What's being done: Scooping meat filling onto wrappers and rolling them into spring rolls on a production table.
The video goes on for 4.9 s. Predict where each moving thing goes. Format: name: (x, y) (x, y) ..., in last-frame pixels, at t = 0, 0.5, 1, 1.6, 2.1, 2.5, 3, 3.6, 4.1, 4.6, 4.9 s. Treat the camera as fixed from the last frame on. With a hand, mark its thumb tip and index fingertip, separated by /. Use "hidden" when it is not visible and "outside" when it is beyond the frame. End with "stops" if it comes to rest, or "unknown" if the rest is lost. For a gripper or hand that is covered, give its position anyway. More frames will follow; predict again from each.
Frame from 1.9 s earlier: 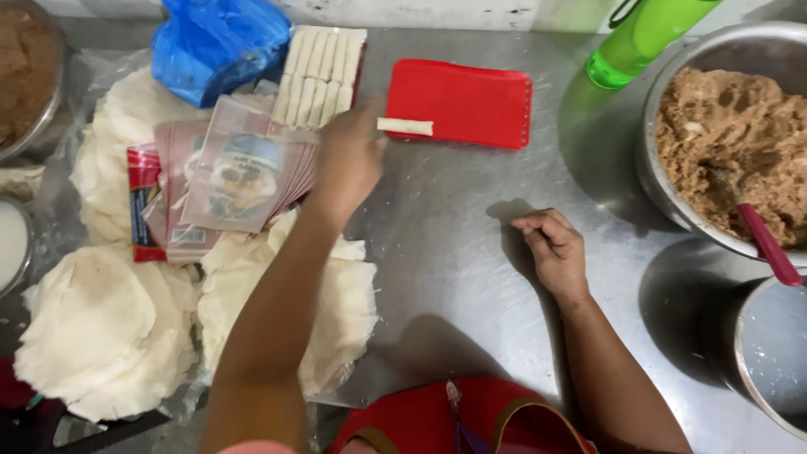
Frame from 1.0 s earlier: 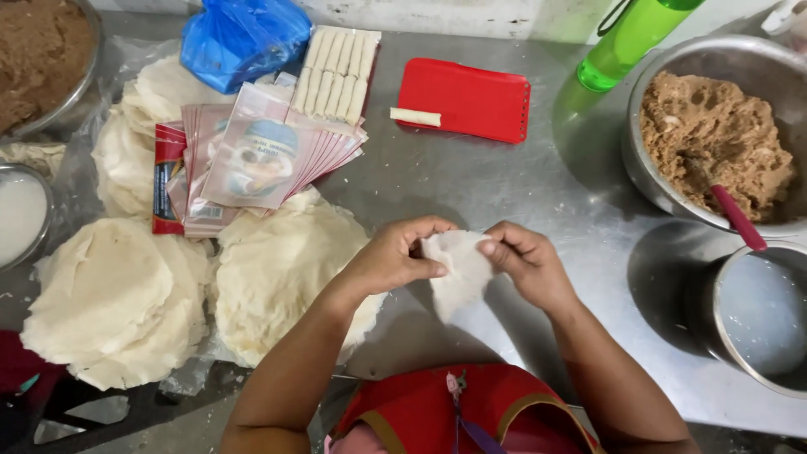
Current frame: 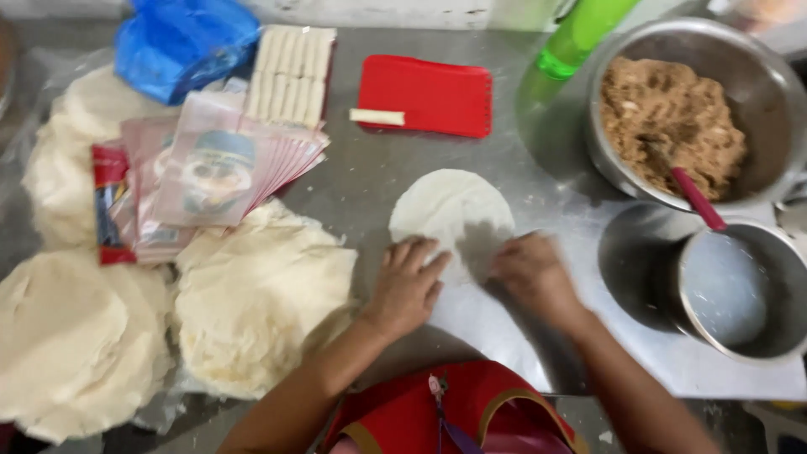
thin round spring roll wrapper: (451, 222) (448, 227) (448, 227) (448, 227) (448, 227) (448, 227) (448, 227) (451, 211) (449, 221) (446, 235) (448, 238)
red-handled metal fork: (682, 182) (684, 167) (675, 169) (511, 252) (482, 258) (484, 249) (656, 190) (740, 177) stops
small portion of meat filling: hidden hidden hidden (458, 241) (445, 258) (450, 259) (449, 257) hidden hidden hidden hidden
left hand: (437, 281)/(447, 256) (437, 277)/(447, 273) (433, 277)/(446, 273) (426, 288)/(433, 276) (426, 284)/(433, 278) (424, 284)/(432, 278) (436, 280)/(439, 282) (434, 213)/(439, 214) (435, 264)/(441, 247) (451, 290)/(459, 267) (462, 294)/(465, 253)
right hand: (504, 266)/(504, 258) (695, 178)/(697, 167) (678, 167)/(669, 164) (530, 258)/(510, 245) (503, 262)/(488, 254) (507, 255)/(492, 245) (666, 213)/(653, 186) (447, 251)/(444, 231) (455, 271)/(456, 251) (479, 271)/(486, 271) (495, 275)/(489, 260)

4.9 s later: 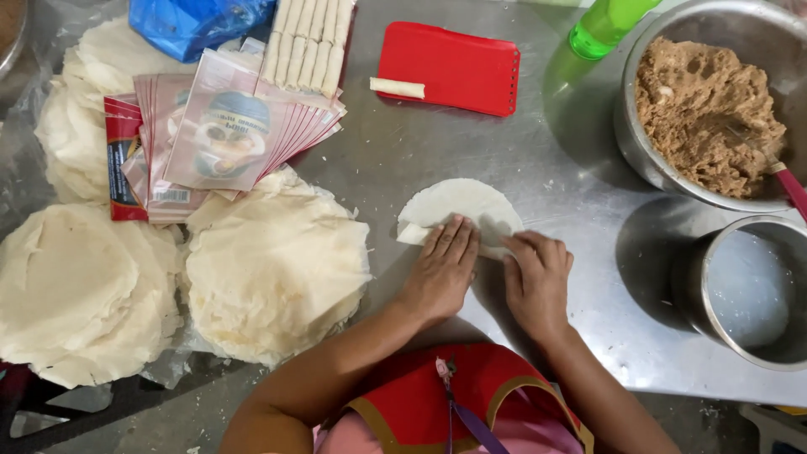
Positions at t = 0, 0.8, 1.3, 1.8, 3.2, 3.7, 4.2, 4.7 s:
thin round spring roll wrapper: (460, 218) (444, 224) (463, 223) (463, 225) (462, 218) stops
left hand: (471, 276)/(476, 234) (441, 298)/(447, 273) (450, 275)/(475, 245) (449, 256)/(457, 241) (456, 236)/(456, 231) (461, 235)/(460, 232) (457, 218)/(460, 219) (459, 230)/(462, 225)
right hand: (506, 258)/(501, 243) (461, 259)/(464, 244) (611, 278)/(639, 253) (677, 302)/(709, 307) (469, 240)/(477, 230) (467, 243)/(473, 235) (471, 219)/(479, 213) (466, 235)/(470, 224)

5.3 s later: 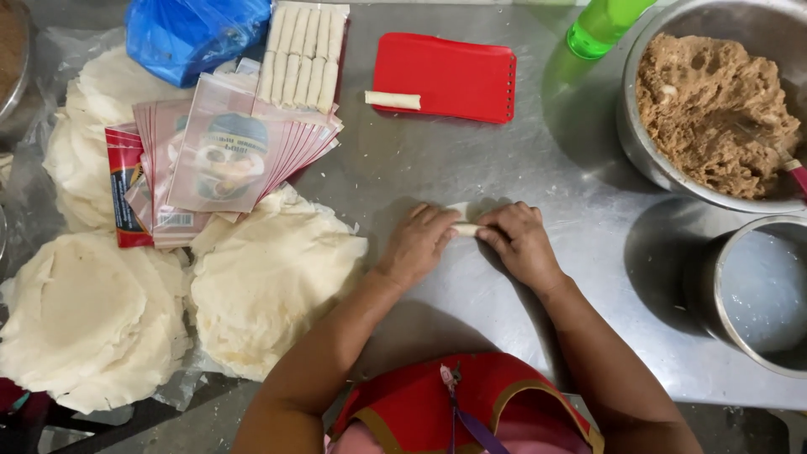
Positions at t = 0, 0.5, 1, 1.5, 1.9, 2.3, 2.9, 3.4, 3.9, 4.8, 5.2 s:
thin round spring roll wrapper: (465, 224) (469, 209) (480, 204) (476, 202) (410, 87) (400, 83) stops
thin round spring roll wrapper: hidden hidden hidden hidden hidden hidden hidden (397, 248) (463, 242) (485, 225) (478, 223)
creased cream spring roll wrapper: hidden hidden hidden hidden hidden hidden hidden hidden (426, 237) (235, 220) (236, 225)
left hand: (454, 229)/(460, 224) (444, 185)/(447, 189) (475, 191)/(469, 165) (463, 195)/(474, 199) (395, 84)/(414, 80) (375, 241)/(365, 169) (365, 239)/(363, 242) (352, 198)/(358, 190) (431, 244)/(406, 196) (305, 242)/(260, 218) (463, 288)/(466, 279)
right hand: (477, 233)/(480, 227) (487, 187)/(486, 189) (509, 207)/(488, 188) (522, 206)/(508, 172) (521, 198)/(510, 168) (520, 196)/(511, 170) (469, 245)/(456, 232) (438, 246)/(432, 242) (498, 210)/(498, 231) (560, 237)/(562, 224) (798, 192)/outside

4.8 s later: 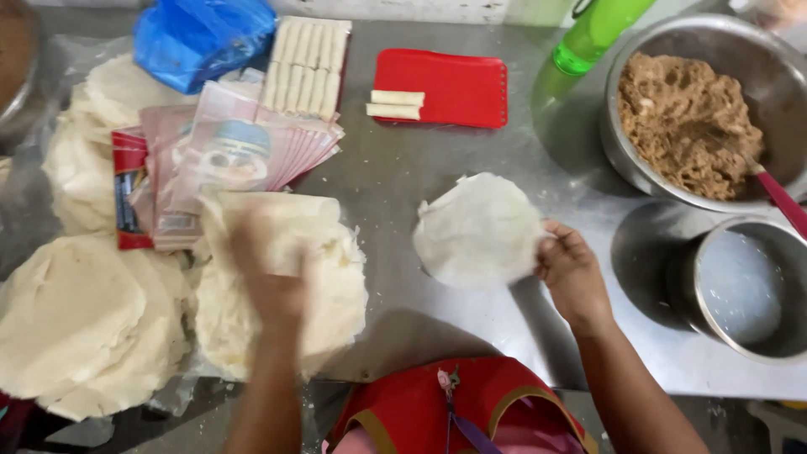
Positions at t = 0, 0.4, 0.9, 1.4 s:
red-handled metal fork: (762, 177) (762, 179) (730, 143) (714, 168)
left hand: (309, 245)/(267, 221) (459, 292)/(462, 283) (451, 287)/(456, 278) (453, 283)/(458, 274)
right hand: (550, 241)/(552, 228) (762, 198)/(772, 174) (734, 146)/(732, 136) (735, 183)/(717, 200)

